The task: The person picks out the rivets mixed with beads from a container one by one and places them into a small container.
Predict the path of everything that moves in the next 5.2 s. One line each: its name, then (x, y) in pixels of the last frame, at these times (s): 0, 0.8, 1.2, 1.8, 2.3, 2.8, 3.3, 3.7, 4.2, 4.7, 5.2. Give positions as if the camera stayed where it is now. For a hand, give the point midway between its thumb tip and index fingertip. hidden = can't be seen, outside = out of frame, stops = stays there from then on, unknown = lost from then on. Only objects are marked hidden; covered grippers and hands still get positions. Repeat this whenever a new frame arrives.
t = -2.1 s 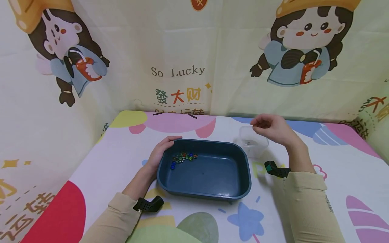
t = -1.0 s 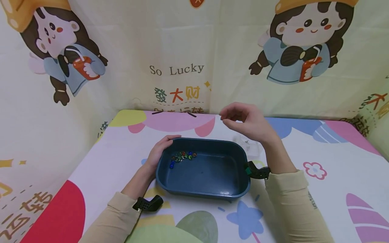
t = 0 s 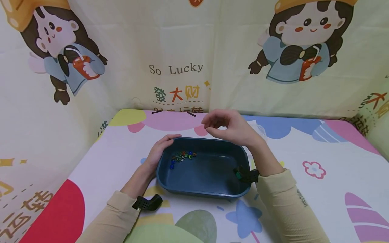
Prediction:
right hand: (204, 129) (193, 139) (191, 146) (185, 161) (183, 165) (182, 164) (183, 163) (184, 162) (184, 159) (185, 162) (185, 168)

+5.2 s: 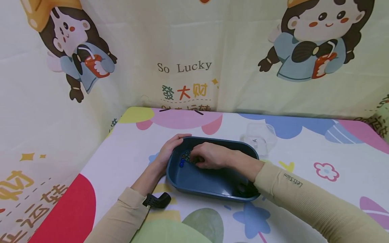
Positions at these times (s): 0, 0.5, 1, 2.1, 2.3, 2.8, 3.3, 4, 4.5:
small silver rivet: hidden hidden (191, 163) (198, 150) (200, 147) (205, 142) (210, 136) (226, 126) (241, 121)
right hand: (192, 166) (193, 169) (192, 167) (197, 152) (200, 149) (205, 144) (209, 136) (228, 126) (242, 122)

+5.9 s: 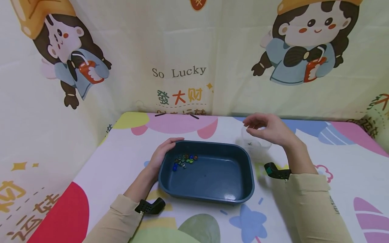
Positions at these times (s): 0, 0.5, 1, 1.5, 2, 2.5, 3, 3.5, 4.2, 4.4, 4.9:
right hand: (246, 128) (231, 130) (217, 134) (200, 137) (182, 146) (179, 153) (178, 160) (179, 160) (182, 168) (182, 169) (184, 172)

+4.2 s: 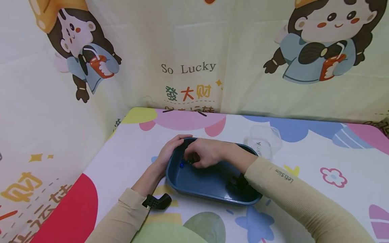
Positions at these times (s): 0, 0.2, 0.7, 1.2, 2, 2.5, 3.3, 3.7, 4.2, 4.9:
small silver rivet: hidden hidden hidden hidden hidden (187, 152) (199, 133) (205, 126) (233, 125) (251, 125)
right hand: (189, 165) (189, 167) (190, 170) (190, 170) (187, 164) (187, 154) (200, 135) (207, 128) (235, 127) (254, 126)

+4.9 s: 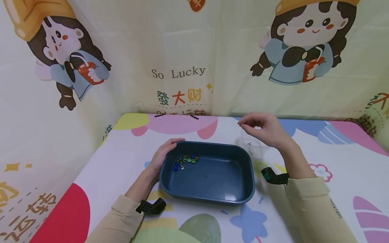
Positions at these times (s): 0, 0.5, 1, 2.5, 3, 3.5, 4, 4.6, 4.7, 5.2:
small silver rivet: (240, 126) (250, 129) hidden hidden hidden hidden hidden hidden hidden hidden
right hand: (242, 127) (251, 130) (255, 131) (215, 131) (194, 141) (187, 149) (185, 154) (184, 163) (184, 164) (184, 168)

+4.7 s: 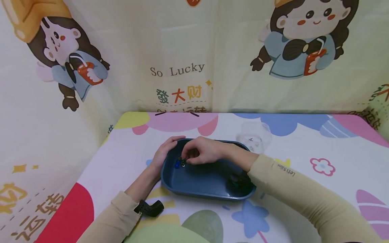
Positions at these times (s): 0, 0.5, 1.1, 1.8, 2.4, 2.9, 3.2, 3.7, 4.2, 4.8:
small silver rivet: (183, 165) (183, 165) hidden hidden (189, 161) (192, 156) (195, 156) (198, 153) (200, 147) (213, 136)
right hand: (185, 162) (185, 166) (184, 170) (188, 171) (188, 164) (192, 159) (195, 159) (198, 155) (200, 150) (214, 139)

